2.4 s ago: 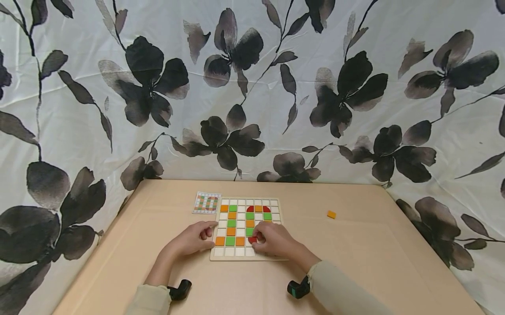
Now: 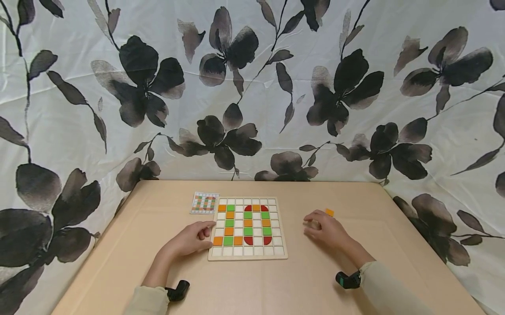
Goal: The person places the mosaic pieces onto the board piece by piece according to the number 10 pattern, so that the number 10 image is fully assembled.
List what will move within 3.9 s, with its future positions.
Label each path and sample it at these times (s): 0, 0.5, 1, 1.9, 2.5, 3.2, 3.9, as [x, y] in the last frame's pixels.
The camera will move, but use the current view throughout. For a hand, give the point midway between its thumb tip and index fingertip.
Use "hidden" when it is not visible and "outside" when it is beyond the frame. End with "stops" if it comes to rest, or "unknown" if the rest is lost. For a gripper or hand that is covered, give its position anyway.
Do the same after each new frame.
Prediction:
orange square mosaic piece: [330, 213] [330, 213] [329, 213] [320, 216] [296, 221] [269, 236] [259, 240]
right hand: [303, 228] [320, 219] [328, 216] [321, 218] [297, 224] [269, 240] [259, 245]

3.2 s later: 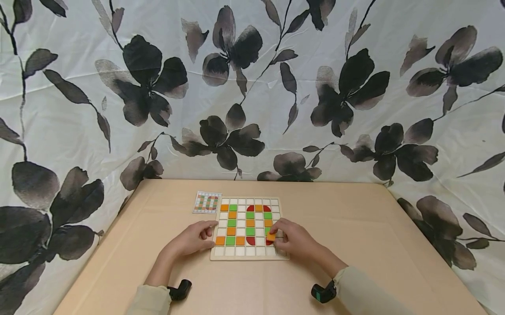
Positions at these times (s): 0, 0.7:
orange square mosaic piece: [271, 237] [260, 241]
right hand: [271, 240] [260, 245]

